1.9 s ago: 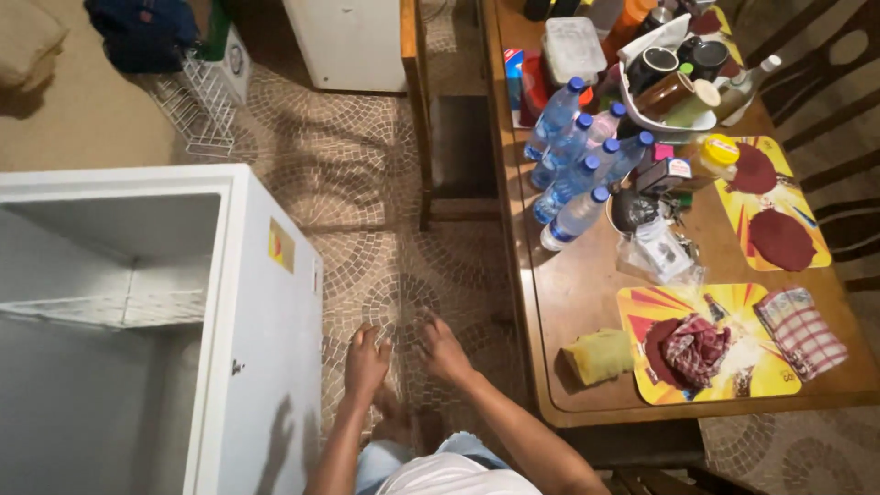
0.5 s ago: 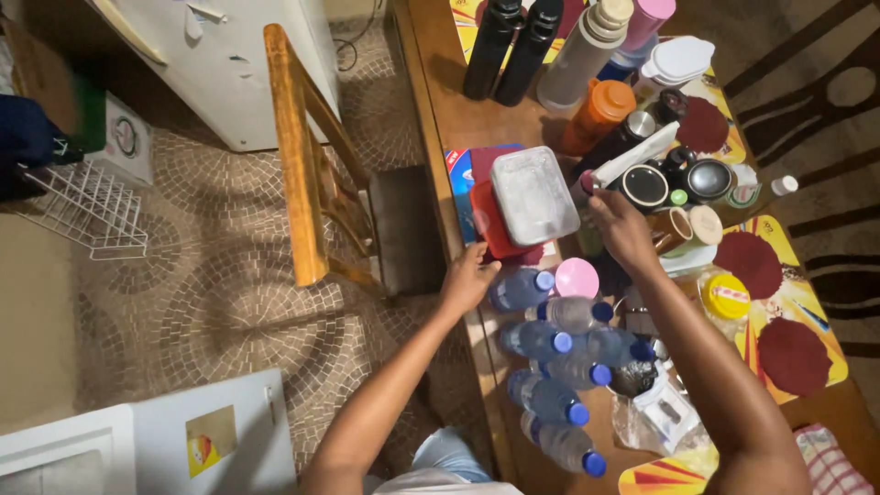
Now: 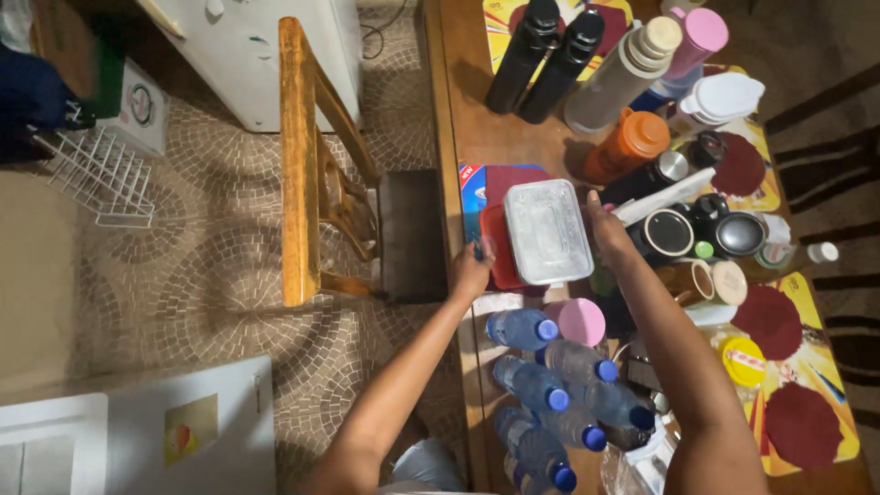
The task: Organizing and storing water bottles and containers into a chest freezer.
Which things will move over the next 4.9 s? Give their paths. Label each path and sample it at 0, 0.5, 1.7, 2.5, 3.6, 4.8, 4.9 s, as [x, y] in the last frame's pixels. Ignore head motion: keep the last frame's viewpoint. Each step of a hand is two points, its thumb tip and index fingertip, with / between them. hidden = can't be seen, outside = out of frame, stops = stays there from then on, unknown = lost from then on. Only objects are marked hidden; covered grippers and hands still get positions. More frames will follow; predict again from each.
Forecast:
stacked clear and red food containers: [539, 235] [535, 236] [495, 225] [178, 415] outside outside outside
left hand: [493, 255]/[479, 244] [487, 252]/[480, 248] [430, 270]/[424, 263] outside outside outside outside
right hand: [592, 195]/[569, 214] [575, 197]/[547, 209] [536, 195]/[521, 199] [267, 324]/[250, 300] outside outside/[9, 487] [10, 494]/[8, 493]

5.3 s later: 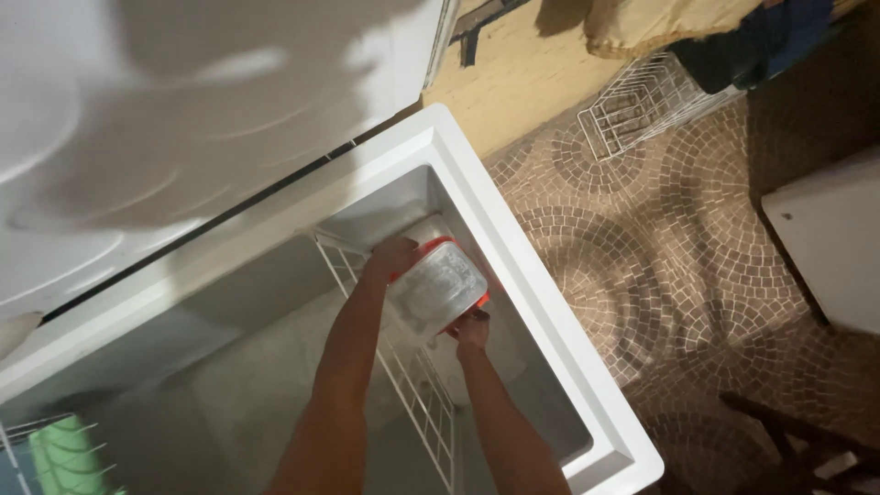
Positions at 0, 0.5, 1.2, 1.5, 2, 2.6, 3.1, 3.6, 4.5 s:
stacked clear and red food containers: [440, 287] [432, 294] [424, 281] [420, 273] [426, 267] [417, 237] stops
left hand: [418, 254]/[413, 258] [409, 261]/[404, 264] [407, 236]/[405, 237] [398, 230]/[392, 227] [395, 231]/[388, 231] [398, 263]/[392, 267] [482, 362]/[482, 347] outside outside
right hand: [463, 310]/[465, 306] [451, 316]/[456, 315] [450, 302]/[445, 298] [450, 296]/[443, 292] [446, 289]/[445, 285] [443, 300]/[439, 299] [476, 360]/[476, 350] outside outside

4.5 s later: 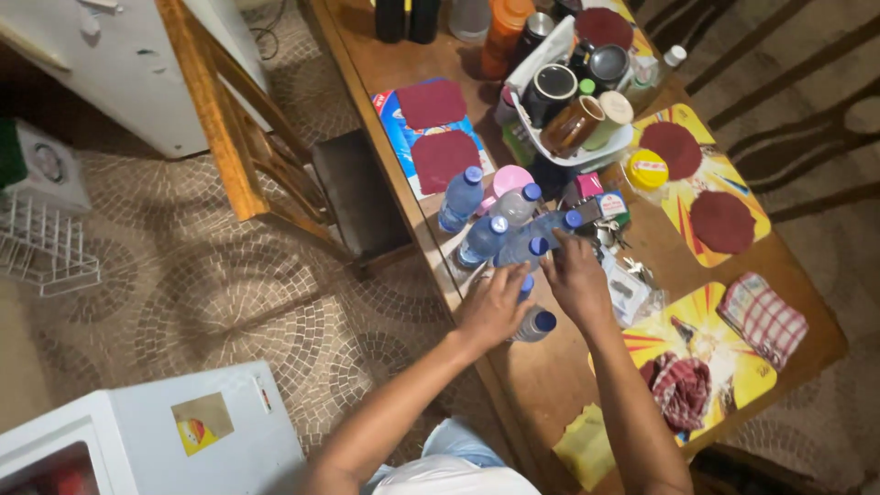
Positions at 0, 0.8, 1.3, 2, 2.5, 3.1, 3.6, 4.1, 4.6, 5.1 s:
blue-tinted water bottle: [500, 285] [468, 295] [342, 336] outside outside outside outside outside outside hidden
clear water bottle with blue label: [516, 253] [502, 263] [439, 285] [92, 472] outside [176, 471] [206, 453] [229, 438] [240, 438] hidden
left hand: [532, 303]/[525, 264] [487, 304]/[477, 281] [363, 337]/[346, 322] outside outside outside [203, 486]/[189, 488] [215, 484]/[201, 481] [222, 479]/[208, 479] outside
right hand: [544, 259]/[557, 231] [511, 265]/[514, 244] [451, 274]/[451, 253] [77, 479]/[62, 452] outside [165, 478]/[147, 483] [220, 446]/[208, 447] [235, 444]/[232, 441] [243, 441]/[245, 434] outside

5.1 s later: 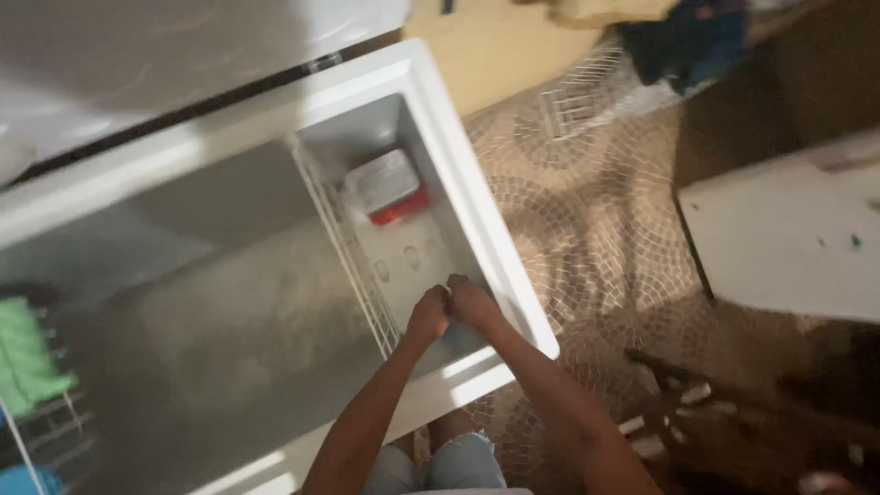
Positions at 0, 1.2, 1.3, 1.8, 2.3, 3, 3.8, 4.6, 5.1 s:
left hand: [452, 307]/[447, 299] outside outside outside outside outside outside outside outside
right hand: [450, 298]/[456, 287] outside outside outside outside outside outside outside outside

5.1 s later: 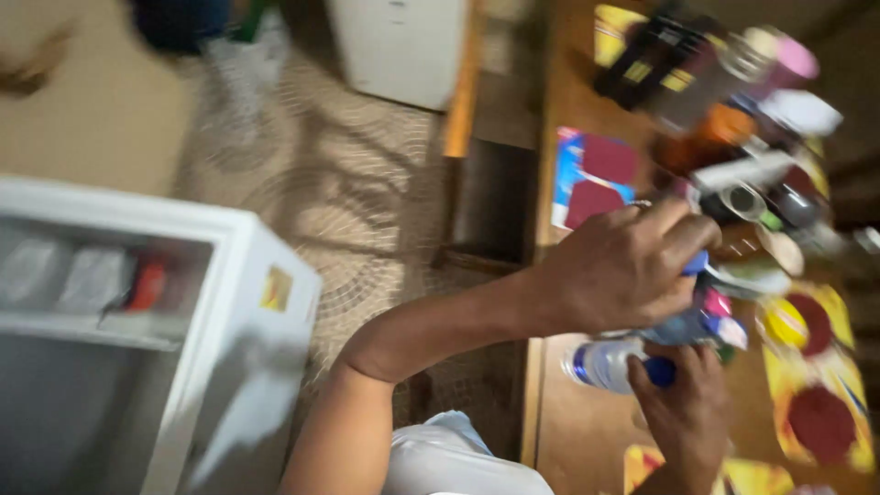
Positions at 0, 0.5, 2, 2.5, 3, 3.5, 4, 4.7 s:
clear water bottle with blue label: [613, 366] [303, 281] [194, 364] [207, 373] [223, 372] [225, 371] [218, 339] [218, 339]
clear water bottle with blue cap: [681, 267] [275, 254] [224, 389] [241, 391] [251, 389] [253, 390] hidden hidden
left hand: [682, 282]/[702, 231] [235, 279]/[205, 241] [209, 378]/[209, 377] [228, 380]/[230, 381] [242, 381]/[244, 382] [243, 380]/[249, 382] [196, 333]/[195, 330] [422, 301]/[425, 289]
right hand: [630, 360]/[652, 347] [320, 263]/[325, 242] [185, 368]/[176, 362] [205, 377]/[194, 365] [224, 379]/[215, 363] [220, 380]/[222, 367] [171, 306]/[169, 300] [437, 297]/[444, 287]

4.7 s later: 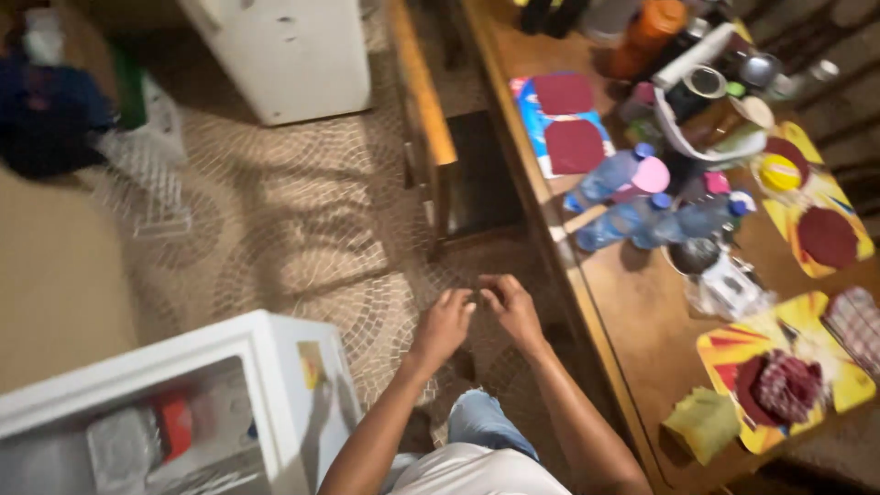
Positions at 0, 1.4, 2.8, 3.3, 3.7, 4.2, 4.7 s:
blue-tinted water bottle: [622, 221] [652, 221] [319, 385] outside outside outside [232, 453]
blue-tinted water bottle: [687, 223] [722, 225] [336, 379] outside outside [144, 493] [215, 435]
left hand: [470, 303]/[466, 290] [652, 226]/[662, 213] [329, 381]/[305, 353] outside outside outside [233, 451]/[223, 451]
right hand: [482, 292]/[483, 280] [713, 233]/[735, 216] [348, 346]/[338, 322] outside outside [159, 470]/[137, 467] [221, 415]/[214, 415]

